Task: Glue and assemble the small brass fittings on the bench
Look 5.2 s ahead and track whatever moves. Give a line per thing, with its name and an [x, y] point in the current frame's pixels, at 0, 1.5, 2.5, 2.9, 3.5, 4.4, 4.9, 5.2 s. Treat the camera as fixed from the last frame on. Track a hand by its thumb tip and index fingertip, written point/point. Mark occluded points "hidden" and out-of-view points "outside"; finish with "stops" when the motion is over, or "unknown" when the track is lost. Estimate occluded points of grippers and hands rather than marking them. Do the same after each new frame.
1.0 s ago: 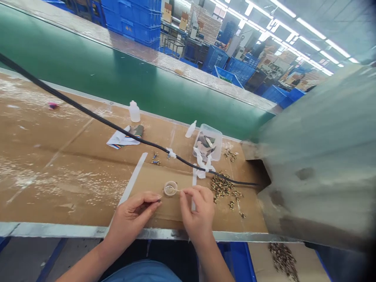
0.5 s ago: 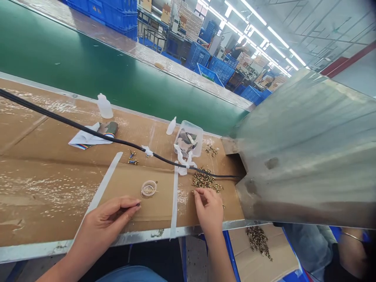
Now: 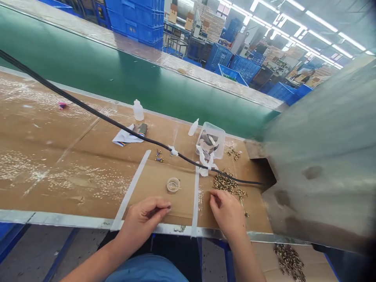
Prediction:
small brass fitting: [210, 192] [177, 211] [176, 217] stops
left hand: [167, 210]/[170, 209] [170, 214]/[175, 214] [167, 220]/[175, 221] [168, 217]/[172, 224] [168, 218]/[171, 225] [169, 217]/[172, 224] stops
right hand: [215, 197]/[211, 195] [180, 215]/[179, 216] [179, 218]/[178, 223] stops

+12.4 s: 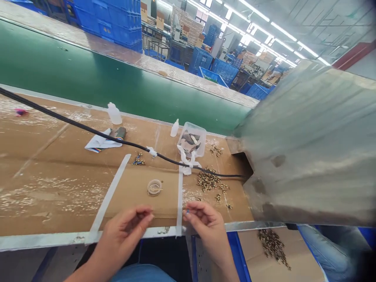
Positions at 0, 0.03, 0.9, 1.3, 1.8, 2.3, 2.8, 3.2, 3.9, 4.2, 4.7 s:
thin wooden glue stick: [157, 188] [157, 188] [157, 188] [158, 190] [157, 191] [152, 198] [150, 199] [146, 205] [159, 191] [158, 192] [156, 190]
tiny blue insert: [188, 211] [180, 212] [156, 215] [142, 197] [144, 199] stops
left hand: [149, 219]/[149, 212] [151, 221]/[152, 214] [153, 217]/[156, 215] [139, 200]/[141, 198] [142, 202]/[144, 200] [142, 203]/[144, 199] [142, 204]/[145, 201] [141, 205]/[144, 202] [143, 204]/[143, 201] stops
right hand: [189, 215]/[189, 206] [182, 215]/[183, 206] [160, 218]/[157, 221] [165, 195]/[164, 191] [163, 193]/[161, 195] [165, 198]/[162, 203] [160, 198]/[157, 202] [156, 212]/[150, 214] [167, 194]/[164, 195] [164, 195]/[160, 195] [203, 202]/[202, 199]

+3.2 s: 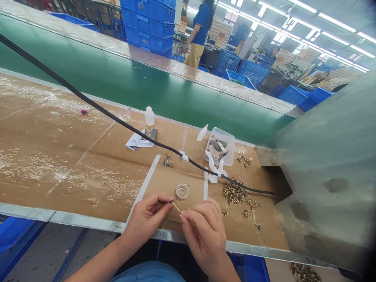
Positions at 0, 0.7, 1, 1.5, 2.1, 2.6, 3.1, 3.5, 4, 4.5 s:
thin wooden glue stick: [177, 208] [189, 196] [187, 196] [185, 193] stops
small brass fitting: hidden hidden hidden [225, 211] [218, 210] [209, 213] [193, 218] [190, 218] [191, 216] [193, 214]
tiny blue insert: [172, 202] [174, 202] [173, 202] [173, 202] [180, 214] [181, 215] stops
left hand: [170, 206]/[172, 203] [172, 205]/[172, 203] [172, 206]/[172, 203] [173, 206]/[171, 201] [179, 217]/[180, 215] [178, 218]/[180, 216] stops
right hand: [187, 218]/[182, 219] [197, 200]/[194, 200] [194, 200]/[190, 199] [231, 215]/[229, 211] [222, 214]/[220, 211] [213, 218]/[211, 217] [195, 222]/[191, 216] [192, 221]/[189, 216] [192, 219]/[187, 210] [194, 215]/[194, 214]

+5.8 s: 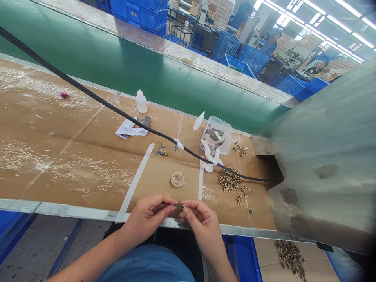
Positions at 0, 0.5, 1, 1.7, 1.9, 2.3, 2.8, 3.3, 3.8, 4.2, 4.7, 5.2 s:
small brass fitting: [182, 206] [181, 209] [181, 209] [181, 212] [182, 214] [182, 217] stops
left hand: [174, 207]/[177, 206] [173, 209]/[177, 208] [173, 209]/[179, 208] [172, 213]/[179, 215] [172, 215]/[179, 216] [172, 219]/[179, 222] stops
right hand: [184, 209]/[180, 206] [183, 210]/[182, 213] [183, 212]/[181, 214] [184, 214]/[183, 220] [184, 217]/[182, 223] [183, 218]/[184, 225] [185, 219]/[183, 224] [186, 219]/[183, 224] [185, 220]/[183, 226] stops

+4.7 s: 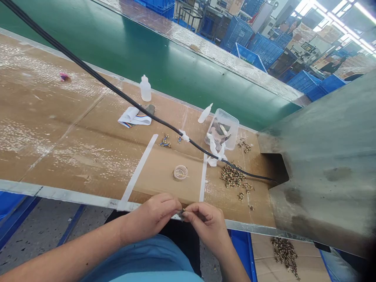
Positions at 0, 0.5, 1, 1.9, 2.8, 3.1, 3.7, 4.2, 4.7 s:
left hand: [173, 210]/[182, 216] [174, 210]/[181, 215] [174, 210]/[181, 216] [175, 211]/[180, 217] [175, 210]/[180, 216] [176, 208]/[180, 215] [189, 213]/[183, 221] [190, 210]/[183, 221] [193, 211]/[184, 223]
right hand: [186, 212]/[184, 218] [187, 213]/[185, 219] [187, 213]/[185, 219] [187, 212]/[185, 218] [186, 213]/[184, 217] [186, 213]/[184, 216] [190, 211]/[184, 211] [191, 210]/[186, 210] [191, 209]/[186, 214]

